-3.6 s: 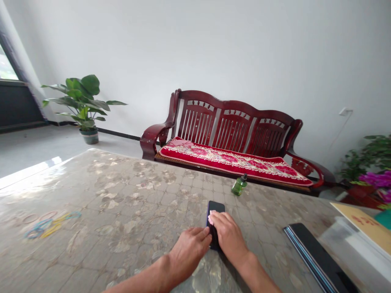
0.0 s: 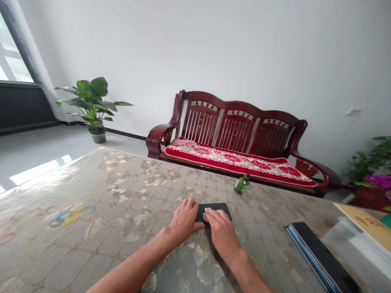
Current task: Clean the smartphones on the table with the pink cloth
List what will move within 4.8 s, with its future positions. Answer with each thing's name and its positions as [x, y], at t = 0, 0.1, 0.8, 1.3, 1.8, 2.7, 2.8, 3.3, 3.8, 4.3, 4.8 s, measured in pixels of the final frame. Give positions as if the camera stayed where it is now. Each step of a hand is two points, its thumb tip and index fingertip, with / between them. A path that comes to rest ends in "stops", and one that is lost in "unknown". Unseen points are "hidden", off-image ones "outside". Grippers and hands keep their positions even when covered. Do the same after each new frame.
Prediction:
small pink cloth: [206, 216] [218, 212] [223, 217] [224, 216] [226, 206] [201, 207] [210, 206] [225, 216] [214, 217] [208, 218] [218, 215]
right hand: [210, 219]/[203, 215] [222, 215]/[214, 212] [225, 220]/[218, 215] [226, 220]/[219, 214] [228, 209]/[222, 206] [203, 212]/[198, 208] [212, 209]/[206, 207] [230, 219]/[221, 216] [216, 221]/[209, 218] [209, 222]/[203, 221] [221, 219]/[213, 217]

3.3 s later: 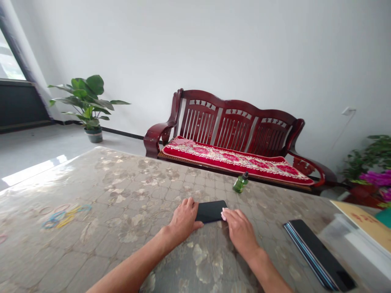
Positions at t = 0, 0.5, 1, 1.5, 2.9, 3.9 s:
small pink cloth: [224, 215] [213, 216] [207, 217] [217, 215] [225, 214] [230, 205]
left hand: [200, 224]/[199, 210] [200, 223]/[198, 210] [200, 223]/[197, 210] [200, 223]/[197, 209] [196, 220]/[205, 203] [201, 216]/[197, 217]
right hand: [229, 218]/[220, 215] [215, 220]/[208, 218] [208, 221]/[202, 220] [220, 218]/[212, 216] [228, 215]/[222, 212] [234, 204]/[228, 204]

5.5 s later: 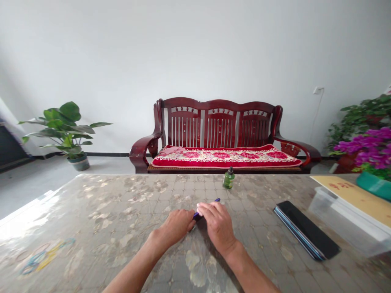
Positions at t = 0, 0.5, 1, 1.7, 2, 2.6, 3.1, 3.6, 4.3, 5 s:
small pink cloth: [200, 211] [219, 202] [216, 199] [211, 196] [213, 196] [213, 195] [214, 197] [215, 204] [215, 200] [202, 210]
left hand: [192, 220]/[193, 222] [194, 221]/[195, 222] [201, 214]/[197, 218] [201, 212]/[198, 219] [200, 210]/[198, 217] [203, 210]/[205, 206] [207, 203]/[207, 202] [200, 195]/[200, 196] [186, 210]/[185, 212] [191, 218]/[192, 220]
right hand: [205, 212]/[198, 207] [221, 200]/[218, 200] [219, 201]/[214, 196] [217, 202]/[211, 193] [216, 198]/[212, 194] [216, 199]/[213, 192] [216, 199]/[212, 194] [214, 204]/[209, 201] [218, 202]/[214, 198] [207, 213]/[200, 207]

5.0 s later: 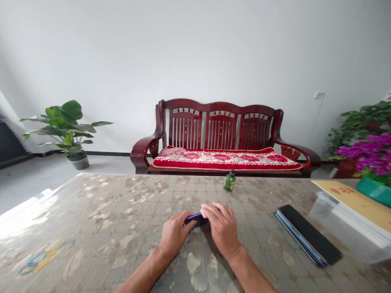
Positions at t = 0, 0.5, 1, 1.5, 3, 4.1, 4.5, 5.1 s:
purple smartphone: [200, 218] [204, 215] [204, 216] [208, 214] [209, 237] [206, 230] [202, 227] [198, 226]
small pink cloth: [203, 212] [195, 216] [220, 201] [223, 202] [212, 213] [206, 219] [211, 214] [202, 218]
left hand: [192, 220]/[193, 222] [193, 221]/[194, 222] [194, 220]/[195, 219] [203, 217]/[200, 221] [198, 264]/[209, 240] [206, 256]/[206, 231] [193, 251]/[204, 228] [194, 244]/[195, 224]
right hand: [208, 215]/[202, 209] [201, 220]/[193, 212] [223, 204]/[219, 199] [224, 204]/[221, 200] [217, 215]/[209, 211] [210, 222]/[203, 221] [214, 218]/[206, 216] [208, 219]/[199, 222]

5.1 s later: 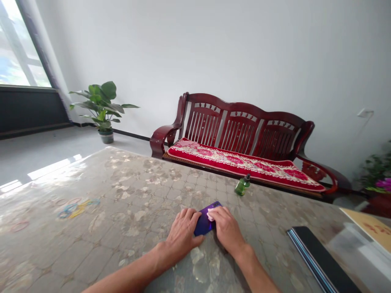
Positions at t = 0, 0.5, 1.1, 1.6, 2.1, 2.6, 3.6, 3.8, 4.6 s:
purple smartphone: [205, 221] [206, 216] [207, 216] stops
small pink cloth: [211, 214] [214, 213] [211, 217] [216, 211] [207, 207] [200, 206] [201, 221] [216, 217] [247, 212]
left hand: [199, 236]/[202, 218] [196, 230]/[201, 215] [195, 227]/[201, 215] [195, 225]/[195, 206] [195, 226]/[195, 206] [198, 227]/[198, 208] stops
right hand: [216, 217]/[207, 217] [220, 216]/[210, 214] [217, 220]/[207, 219] [221, 214]/[213, 212] [212, 212]/[203, 207] [204, 214]/[197, 205] [205, 226]/[199, 224] [218, 219]/[214, 221] [228, 213]/[223, 206]

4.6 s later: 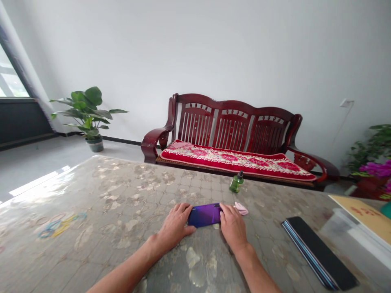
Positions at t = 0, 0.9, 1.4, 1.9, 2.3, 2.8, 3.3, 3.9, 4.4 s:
purple smartphone: [204, 216] [209, 210] [206, 209] [223, 208] [261, 216] [309, 240] [309, 243] [310, 243] [313, 247]
left hand: [191, 228]/[195, 209] [196, 215]/[197, 215] [201, 212]/[200, 216] [214, 225]/[218, 225] [210, 237]/[218, 224] [210, 234]/[216, 231] [210, 235]/[217, 233] stops
right hand: [223, 212]/[217, 205] [226, 206]/[223, 198] [221, 207]/[222, 198] [218, 207]/[230, 192] [257, 219]/[259, 194] [308, 240]/[306, 215] [306, 240]/[309, 218] [305, 244]/[308, 220] [306, 245]/[309, 221]

